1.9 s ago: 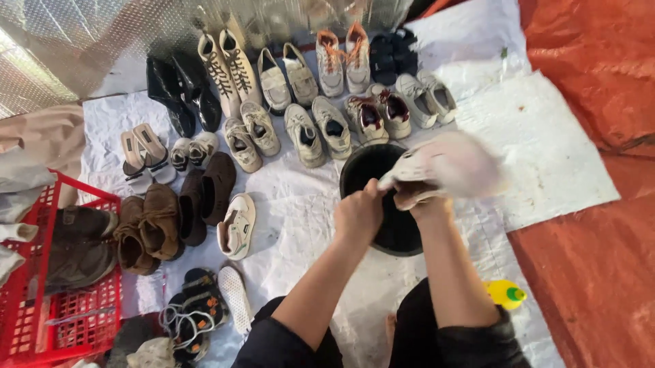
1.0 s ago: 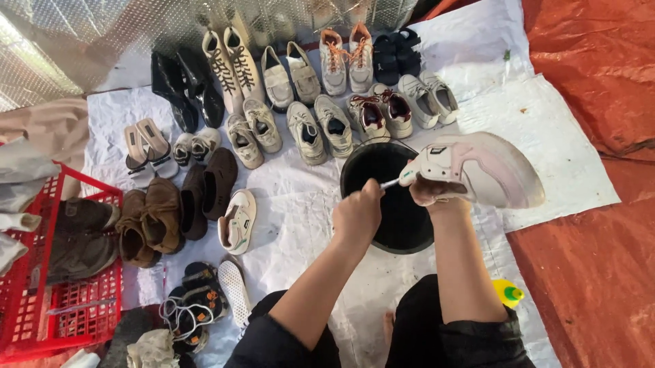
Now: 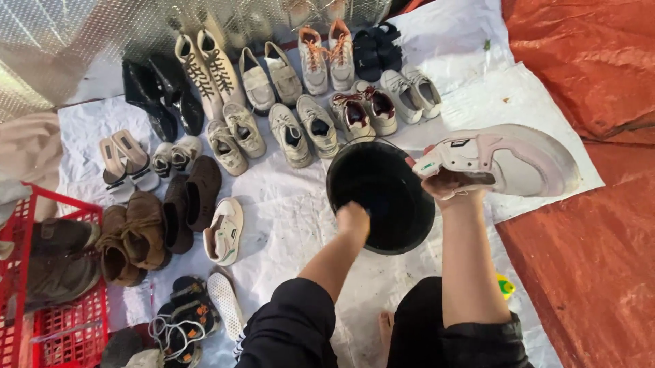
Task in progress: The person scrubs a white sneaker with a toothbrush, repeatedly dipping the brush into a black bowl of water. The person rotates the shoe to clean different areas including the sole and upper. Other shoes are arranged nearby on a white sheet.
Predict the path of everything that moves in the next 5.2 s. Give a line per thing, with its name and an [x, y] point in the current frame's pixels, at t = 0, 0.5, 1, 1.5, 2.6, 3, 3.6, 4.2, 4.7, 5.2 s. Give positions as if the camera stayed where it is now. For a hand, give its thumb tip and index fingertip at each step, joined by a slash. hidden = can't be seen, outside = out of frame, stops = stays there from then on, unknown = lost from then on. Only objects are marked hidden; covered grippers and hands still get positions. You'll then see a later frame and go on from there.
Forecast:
white and pink sneaker: [494, 162] [492, 156] [463, 149] [423, 150] [455, 144] [438, 140] [468, 156] [491, 166] [497, 176] [473, 176]
toothbrush: [364, 212] [375, 204] [380, 181] [363, 175] [384, 193] [383, 192] [380, 192] [404, 220] stops
left hand: [360, 218]/[357, 219] [363, 212]/[361, 221] [368, 196]/[369, 182] [355, 187]/[355, 171] [361, 212]/[365, 196] [364, 210]/[368, 188] [371, 206]/[371, 192] [391, 240]/[392, 240] [391, 245]/[386, 247] [390, 244]/[385, 253]
right hand: [481, 149]/[468, 133] [480, 153]/[467, 138] [465, 148]/[449, 133] [440, 150]/[423, 136] [441, 149]/[421, 136] [438, 149]/[418, 136] [441, 152]/[420, 138] [453, 154]/[431, 141] [457, 152]/[434, 137] [448, 157]/[424, 142]

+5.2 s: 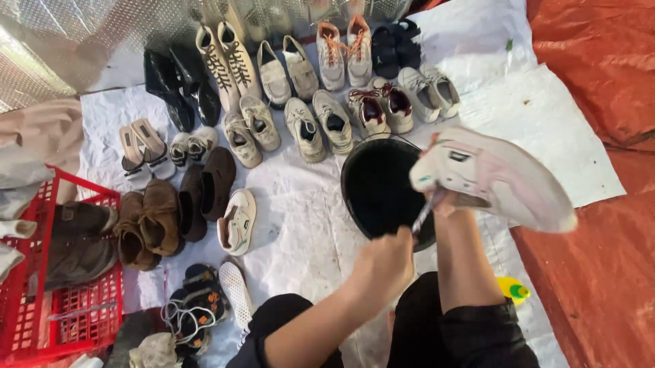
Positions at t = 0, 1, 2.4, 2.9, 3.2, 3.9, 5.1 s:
white and pink sneaker: [493, 178] [472, 185] [461, 176] [502, 177] [508, 177] [494, 170] [497, 171]
toothbrush: [422, 217] [405, 212] [398, 212] [406, 215] [398, 202] [408, 205] [413, 200]
left hand: [409, 243]/[403, 252] [397, 217]/[395, 224] [396, 231]/[392, 242] [395, 238]/[383, 249] [383, 223]/[376, 239] [404, 228]/[392, 236] [413, 213]/[406, 226]
right hand: [467, 158]/[444, 142] [457, 171]/[432, 155] [442, 160]/[415, 144] [462, 161]/[435, 144] [470, 167]/[442, 150] [458, 166]/[429, 149] [456, 163]/[441, 140]

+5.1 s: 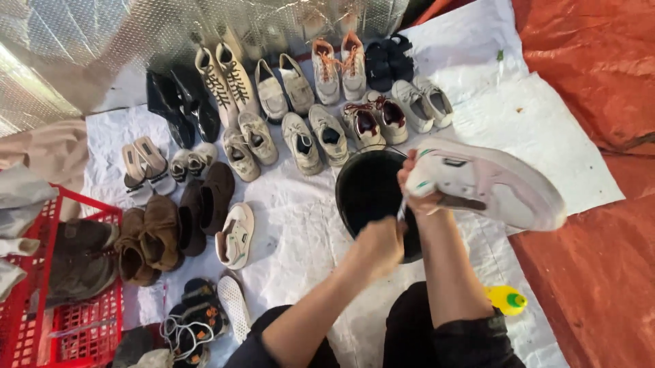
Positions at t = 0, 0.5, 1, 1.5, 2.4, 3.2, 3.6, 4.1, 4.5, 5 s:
white and pink sneaker: [484, 182] [485, 187] [466, 186] [484, 188] [478, 185] [486, 189] [469, 189] [514, 182] [517, 179] [490, 143]
toothbrush: [401, 213] [409, 224] [398, 210] [417, 229] [398, 211] [419, 230] [392, 209] [388, 197] [376, 223] [378, 211]
left hand: [401, 226]/[395, 239] [407, 248]/[398, 263] [399, 214]/[392, 226] [411, 254]/[400, 270] [400, 222]/[388, 233] [411, 253]/[399, 264] [387, 220]/[381, 228] [375, 214]/[371, 211] [370, 228]/[367, 228] [366, 222]/[360, 225]
right hand: [443, 175]/[428, 152] [459, 177]/[444, 150] [451, 182]/[433, 152] [458, 180]/[436, 147] [456, 193]/[425, 151] [466, 167]/[441, 145] [448, 174]/[426, 157] [481, 169]/[459, 156] [472, 167]/[455, 159] [482, 160]/[454, 159]

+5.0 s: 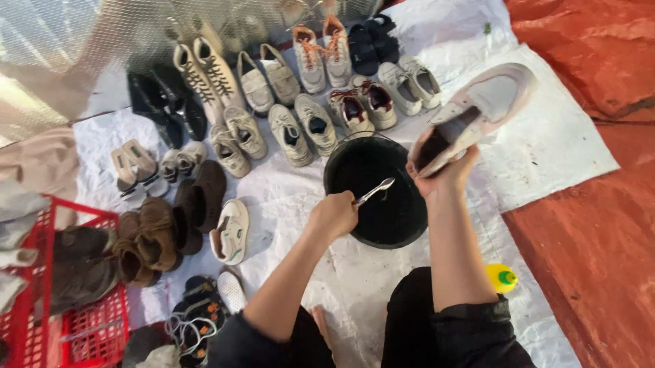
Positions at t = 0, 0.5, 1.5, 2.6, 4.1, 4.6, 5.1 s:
white and pink sneaker: [474, 118] [454, 121] [449, 126] [391, 123] [433, 131] [449, 119] [439, 120]
toothbrush: [368, 194] [383, 190] [392, 195] [347, 187] [374, 196] [390, 191] [374, 189]
left hand: [356, 206]/[352, 210] [373, 209]/[374, 206] [389, 219]/[383, 224] [345, 194]/[338, 193] [370, 217]/[368, 215] [387, 221]/[379, 224] [373, 205]/[369, 216]
right hand: [466, 136]/[439, 137] [465, 140]/[424, 118] [423, 139]/[407, 129] [381, 151]/[378, 149] [420, 136]/[408, 128] [426, 138]/[413, 131] [411, 141]/[410, 124]

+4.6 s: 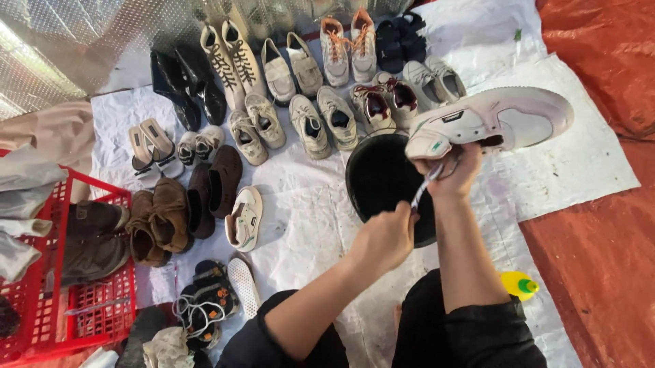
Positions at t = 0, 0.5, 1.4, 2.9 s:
white and pink sneaker: [486, 123] [476, 123] [460, 117] [429, 131]
toothbrush: [421, 190] [404, 187] [368, 148] [375, 134]
left hand: [415, 221]/[405, 223] [402, 204]/[396, 215] [362, 164]/[353, 171] [388, 168]/[391, 160]
right hand: [461, 140]/[447, 132] [444, 142]/[444, 125] [439, 168]/[481, 119] [428, 182]/[451, 109]

